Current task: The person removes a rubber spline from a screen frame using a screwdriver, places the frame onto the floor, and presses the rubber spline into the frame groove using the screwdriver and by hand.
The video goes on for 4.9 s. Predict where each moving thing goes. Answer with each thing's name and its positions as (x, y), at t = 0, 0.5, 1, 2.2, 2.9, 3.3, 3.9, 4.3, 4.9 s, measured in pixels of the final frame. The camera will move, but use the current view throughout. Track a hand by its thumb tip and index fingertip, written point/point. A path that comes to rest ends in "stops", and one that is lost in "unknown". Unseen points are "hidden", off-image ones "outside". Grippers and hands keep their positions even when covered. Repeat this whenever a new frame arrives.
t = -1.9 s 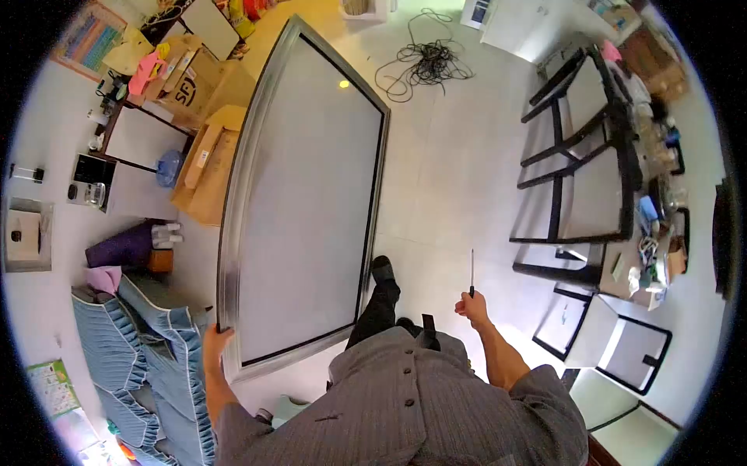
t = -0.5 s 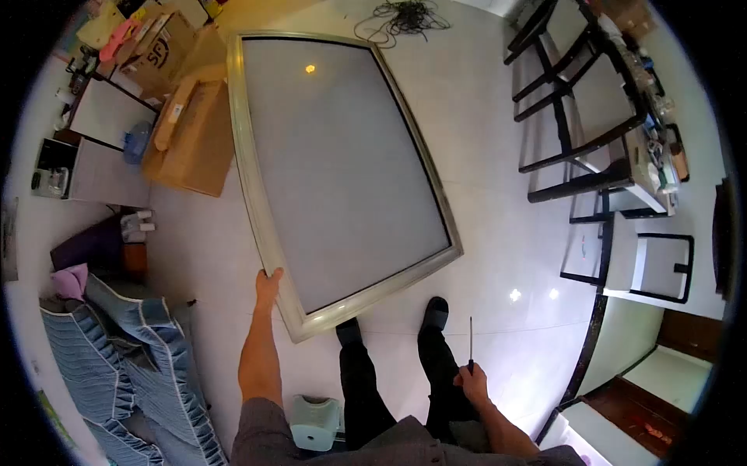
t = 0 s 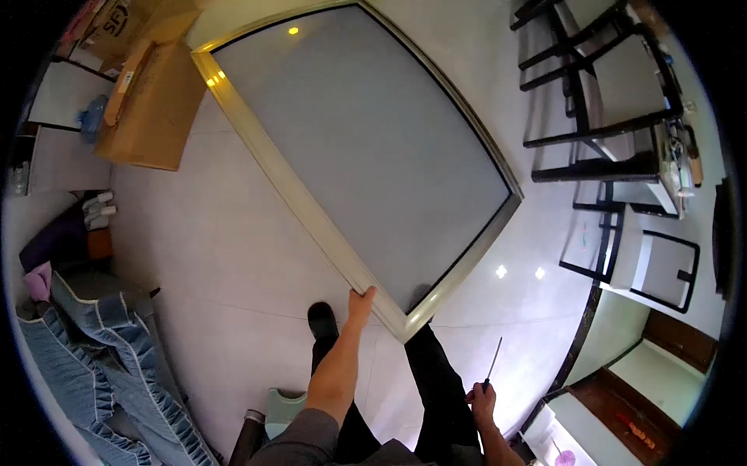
metal-framed mesh screen: (362, 151) (370, 161) (365, 179) (335, 133) stops
long black-handled screwdriver: (489, 373) (495, 379) (498, 370) (608, 280) (600, 52) outside outside outside outside
left hand: (375, 287)/(365, 288) (391, 287)/(385, 291) (333, 276)/(330, 279) (483, 303)/(467, 307) (497, 92)/(498, 101) outside outside outside (389, 22)/(387, 25)
right hand: (477, 384)/(474, 388) (481, 388)/(478, 393) (484, 380)/(483, 384) (604, 295)/(599, 298) (604, 63)/(601, 65) outside outside outside outside

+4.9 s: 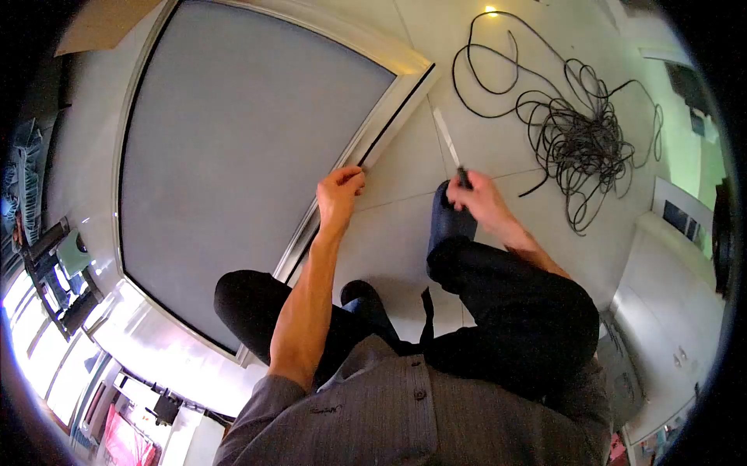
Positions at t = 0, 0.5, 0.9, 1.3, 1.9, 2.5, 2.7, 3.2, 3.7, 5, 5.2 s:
long black-handled screwdriver: (456, 161) (456, 178) (455, 179) (456, 176) (457, 172) (455, 168) (456, 165) (448, 163) (423, 163) (378, 145) (359, 147)
left hand: (362, 176)/(360, 171) (366, 151)/(363, 144) (370, 146)/(368, 140) (370, 146)/(370, 141) (371, 144)/(371, 139) (372, 146)/(373, 142) (374, 147)/(372, 144) (378, 146)/(382, 143) (373, 147)/(375, 141) (366, 149)/(369, 144) (367, 148)/(369, 143)
right hand: (455, 186)/(458, 187) (455, 208)/(458, 209) (454, 211)/(457, 213) (455, 208)/(458, 210) (454, 201)/(457, 203) (452, 197)/(454, 198) (452, 193)/(455, 196) (447, 189)/(448, 191) (431, 184)/(433, 182) (403, 154)/(403, 153) (383, 157)/(381, 150)

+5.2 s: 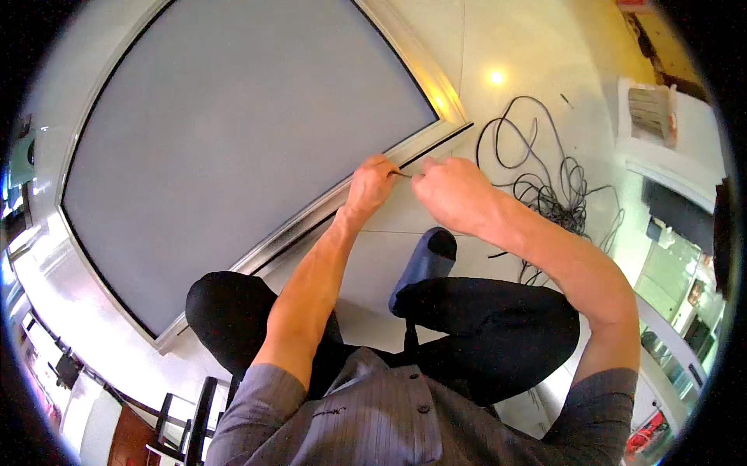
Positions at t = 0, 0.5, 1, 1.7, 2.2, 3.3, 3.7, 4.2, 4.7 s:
long black-handled screwdriver: (414, 177) (427, 187) (432, 180) (427, 181) (424, 177) (425, 180) (427, 178) (417, 181) (419, 180)
left hand: (393, 174)/(396, 170) (393, 174)/(394, 169) (390, 174)/(393, 170) (391, 175)/(394, 169) (393, 178)/(393, 170) (398, 177)/(397, 173) (399, 177)/(398, 172) (389, 174)/(387, 170) (398, 169)/(413, 161)
right hand: (435, 196)/(434, 189) (445, 195)/(444, 191) (454, 188)/(449, 183) (449, 193)/(446, 189) (442, 186)/(440, 183) (444, 191)/(440, 174) (440, 187)/(445, 175) (430, 196)/(433, 191) (429, 192)/(423, 178)

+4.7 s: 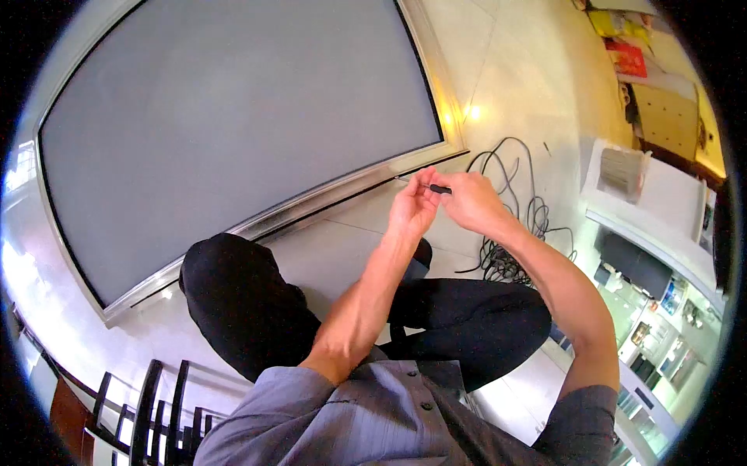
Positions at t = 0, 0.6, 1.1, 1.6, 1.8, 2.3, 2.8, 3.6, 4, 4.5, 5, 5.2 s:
left hand: (407, 174)/(423, 170) (393, 175)/(402, 169) (406, 181)/(413, 176) (407, 177)/(415, 175) (409, 179)/(415, 177) (407, 173)/(414, 173) (405, 176)/(415, 177) stops
right hand: (445, 196)/(439, 184) (442, 208)/(429, 196) (442, 189)/(441, 188) (450, 193)/(448, 184) (449, 187)/(442, 185) (446, 185)/(440, 176) (440, 206)/(439, 195) (438, 200)/(433, 194) (444, 203)/(444, 197) (440, 187)/(443, 194) (437, 198)/(431, 186) (429, 181)/(425, 177)

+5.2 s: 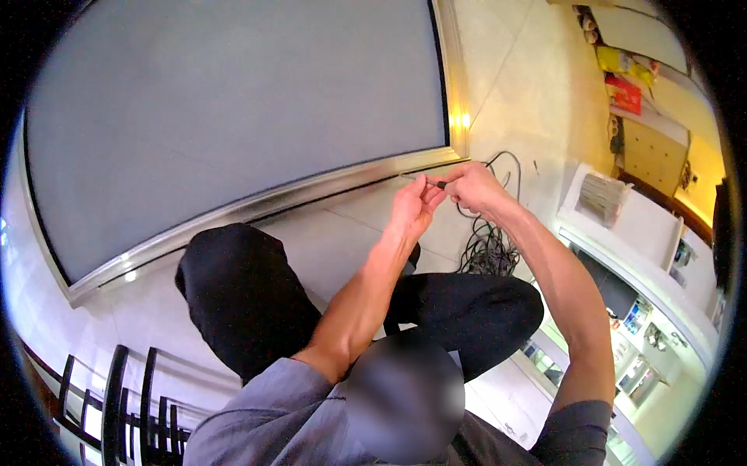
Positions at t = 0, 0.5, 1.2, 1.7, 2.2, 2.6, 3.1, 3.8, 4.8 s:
long black-handled screwdriver: (437, 184) (438, 191) (436, 188) (438, 187) (437, 188) (434, 192) (437, 192) (450, 222) (432, 225)
left hand: (417, 177)/(429, 179) (421, 176)/(430, 182) (420, 174)/(427, 180) (418, 172)/(424, 177) (418, 172)/(423, 176) (416, 176)/(421, 180) (417, 170)/(422, 179) (400, 182)/(389, 178) (401, 178)/(388, 175)
right hand: (447, 186)/(441, 181) (456, 203)/(456, 200) (451, 196)/(448, 197) (452, 203)/(444, 188) (449, 203)/(439, 188) (451, 200)/(438, 185) (452, 197)/(443, 194) (452, 242)/(453, 226) (434, 244)/(433, 228)

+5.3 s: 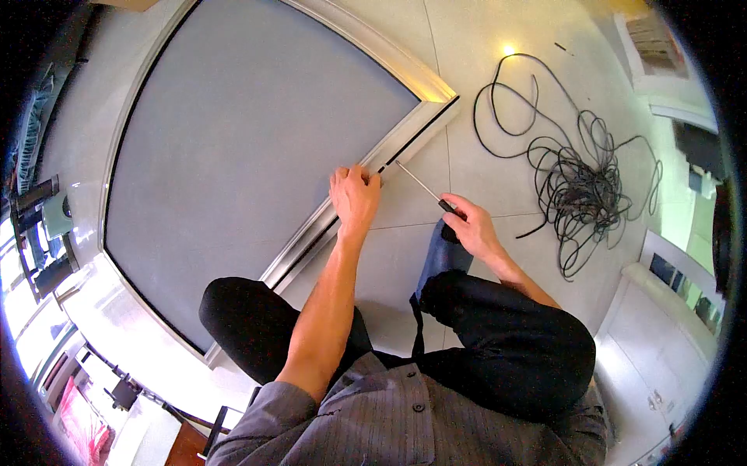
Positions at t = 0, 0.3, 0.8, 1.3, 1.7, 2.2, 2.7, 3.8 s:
long black-handled screwdriver: (437, 198) (430, 194) (425, 190) (403, 174) (403, 168) (401, 171) (423, 193) (461, 170)
tangled black rubber spline: (580, 190) (580, 190) (580, 190) (580, 190) (580, 190) (580, 190) (580, 190) (608, 201)
left hand: (377, 175)/(364, 176) (410, 179)/(414, 188) (406, 172)/(414, 175) (394, 166)/(404, 164) (387, 163)/(395, 159) (388, 166)/(395, 162) (398, 174)/(413, 179) (493, 146)/(495, 143)
right hand: (446, 218)/(443, 198) (445, 211)/(439, 194) (442, 209)/(432, 192) (422, 195)/(418, 179) (406, 184)/(405, 171) (394, 184)/(399, 180) (444, 217)/(439, 199) (521, 129)/(511, 132)

